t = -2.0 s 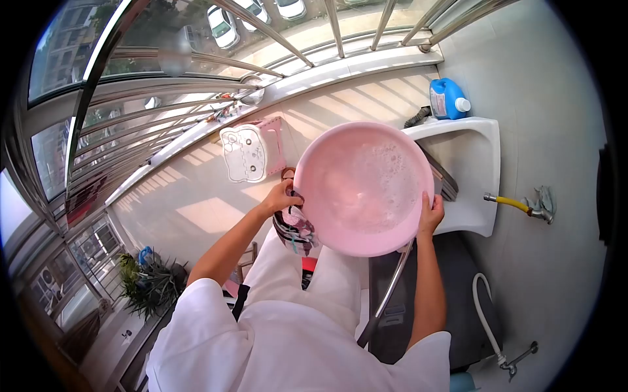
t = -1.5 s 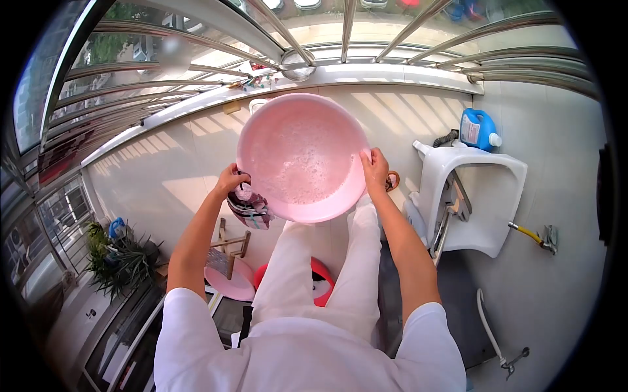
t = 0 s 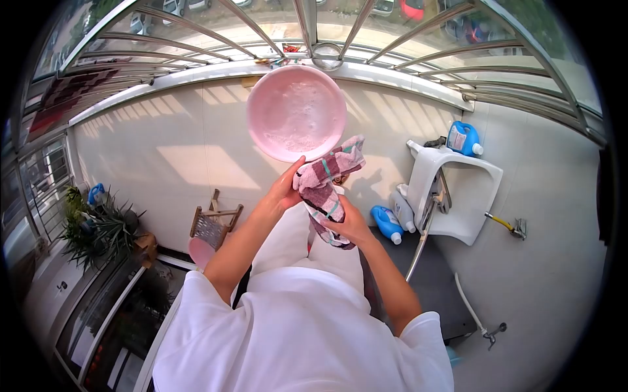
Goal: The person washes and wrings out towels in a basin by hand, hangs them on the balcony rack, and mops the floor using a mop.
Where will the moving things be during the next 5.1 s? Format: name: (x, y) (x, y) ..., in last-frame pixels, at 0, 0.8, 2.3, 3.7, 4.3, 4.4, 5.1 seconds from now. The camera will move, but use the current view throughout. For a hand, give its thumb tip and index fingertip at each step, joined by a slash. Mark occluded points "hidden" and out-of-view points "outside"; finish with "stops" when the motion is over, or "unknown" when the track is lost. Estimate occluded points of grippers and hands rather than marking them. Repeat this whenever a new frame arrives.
pink and purple plaid towel: (327, 183) (388, 239) (219, 179) (262, 153) (224, 133) (224, 136) (270, 144)
left hand: (301, 157)/(317, 162) (373, 255)/(380, 246) (207, 193)/(222, 187) (248, 169)/(266, 146) (205, 164)/(205, 164) (208, 169)/(206, 169) (267, 167)/(256, 119)
right hand: (324, 221)/(334, 192) (421, 212)/(414, 203) (236, 160)/(238, 156) (289, 90)/(285, 92) (266, 140)/(244, 126) (262, 134)/(239, 120) (274, 113)/(283, 106)

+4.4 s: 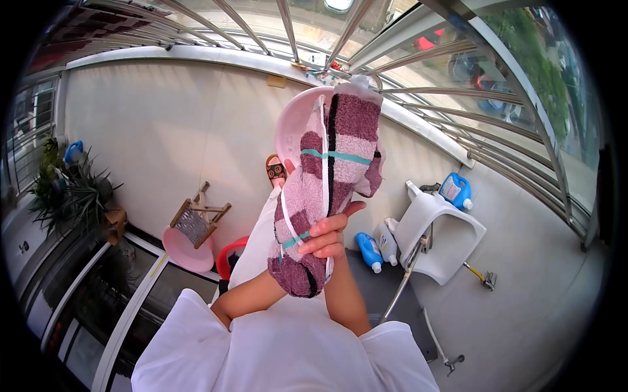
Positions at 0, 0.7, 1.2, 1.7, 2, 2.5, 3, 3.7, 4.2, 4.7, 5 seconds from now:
pink and purple plaid towel: (324, 184) (334, 184) (336, 211) (348, 221) (334, 208) (322, 209) (313, 219) (317, 335) (353, 249) (328, 221) (371, 217)
left hand: (311, 225)/(317, 230) (327, 209)/(332, 157) (300, 233)/(342, 234) (302, 235)/(345, 249) (339, 223)/(339, 192) (306, 186)/(320, 186) (323, 229)/(318, 204) (332, 255)/(345, 271) (360, 246)/(371, 260) (297, 170)/(307, 167) (384, 220)/(369, 214)
right hand: (356, 189)/(329, 162) (342, 152)/(351, 145) (417, 178)/(379, 144) (429, 211)/(400, 135) (342, 173)/(348, 172) (340, 189)/(347, 180) (321, 211)/(320, 201) (300, 330)/(288, 327) (301, 324)/(291, 320) (347, 242)/(366, 248) (401, 181)/(402, 194)

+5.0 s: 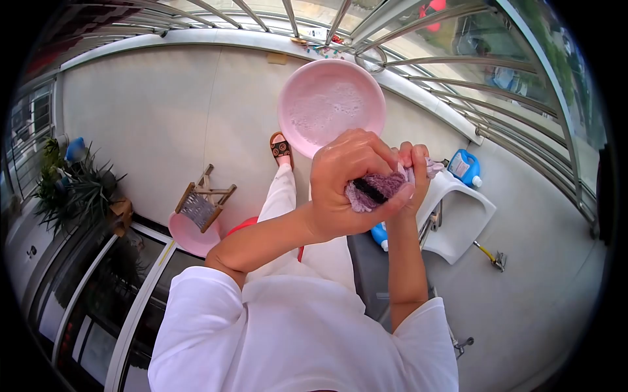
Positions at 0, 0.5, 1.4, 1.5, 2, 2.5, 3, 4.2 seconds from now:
pink and purple plaid towel: (383, 186) (383, 181) (369, 182) (369, 182) (337, 123) (230, 200) (102, 180) (83, 132)
left hand: (399, 186)/(382, 179) (408, 246)/(406, 242) (394, 237)/(392, 233) (393, 236)/(392, 232) (277, 139)/(262, 131) (180, 256)/(154, 203) (56, 238)/(60, 222) (11, 200)/(18, 176)
right hand: (413, 148)/(415, 162) (354, 138)/(367, 146) (334, 156)/(342, 157) (334, 155)/(341, 157) (383, 129)/(382, 136) (98, 328)/(104, 312) (68, 244)/(64, 213) (16, 181)/(20, 162)

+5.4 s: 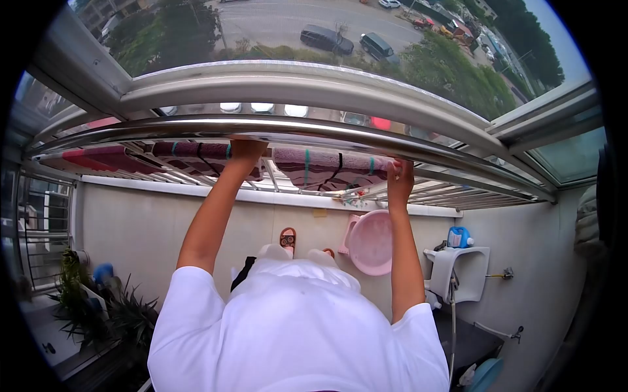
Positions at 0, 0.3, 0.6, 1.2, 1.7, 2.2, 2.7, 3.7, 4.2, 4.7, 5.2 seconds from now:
pink and purple plaid towel: (330, 167) (331, 172) (333, 173) (323, 187) (324, 172) stops
sponge mop with metal handle: (453, 343) (453, 343) (453, 343) (453, 343) (453, 343) (453, 343) (453, 343) (500, 347) (482, 332) (449, 346) (474, 351)
left hand: (274, 128)/(264, 123) (278, 185)/(271, 172) (288, 190)/(286, 182) (271, 122)/(268, 116) (270, 182)/(266, 170) (266, 178)/(264, 181) (269, 204)/(267, 206) (419, 293)/(416, 291) (458, 282)/(456, 281) (471, 277)/(467, 280) (490, 292)/(484, 296)
right hand: (390, 163)/(397, 159) (377, 192)/(384, 185) (367, 195)/(367, 194) (386, 146)/(392, 137) (390, 182)/(391, 182) (375, 187)/(373, 189) (421, 308)/(426, 305) (455, 353)/(457, 353) (458, 344)/(456, 345) (469, 365)/(466, 364) (458, 369)/(453, 368)

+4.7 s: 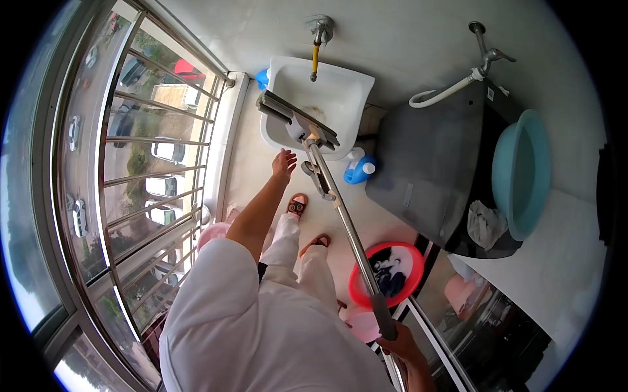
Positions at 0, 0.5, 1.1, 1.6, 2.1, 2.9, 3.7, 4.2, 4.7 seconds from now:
sponge mop with metal handle: (367, 274) (359, 315) (374, 337) (375, 339) (367, 335) (360, 338) (366, 326) (383, 306) (292, 205)
left hand: (283, 148)/(291, 151) (298, 151)/(303, 171) (297, 236)/(309, 239) (307, 261)/(316, 263) (281, 255)/(294, 253) (264, 131)/(276, 121) (283, 200)/(288, 186) (377, 276)/(379, 275) (292, 186)/(291, 191)
right hand: (378, 341)/(380, 331) (356, 360)/(356, 354) (371, 349)/(372, 350) (375, 346)/(375, 346) (370, 341)/(372, 341) (358, 358)/(362, 356) (366, 352)/(370, 348) (397, 328)/(406, 321) (298, 217)/(287, 208)

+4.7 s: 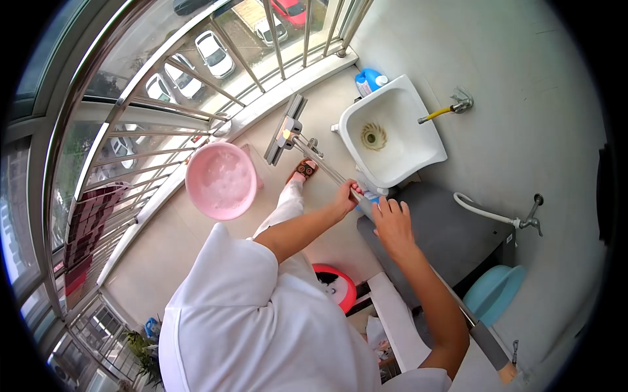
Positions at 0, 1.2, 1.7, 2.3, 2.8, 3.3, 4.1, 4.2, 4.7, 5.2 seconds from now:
sponge mop with metal handle: (363, 201) (311, 88) (382, 59) (382, 59) (363, 92) (358, 52) (357, 48) (364, 41) (356, 68) (331, 96)
left hand: (355, 182)/(352, 185) (305, 114)/(308, 118) (376, 78)/(376, 83) (378, 73)/(378, 78) (366, 105)/(366, 110) (361, 63)/(365, 67) (356, 60)/(360, 65) (360, 51)/(366, 56) (353, 81)/(357, 84) (332, 106)/(335, 111)
right hand: (379, 219)/(380, 207) (492, 37)/(476, 23) (541, 32)/(541, 55) (544, 64)/(537, 68) (551, 56)/(543, 62) unknown

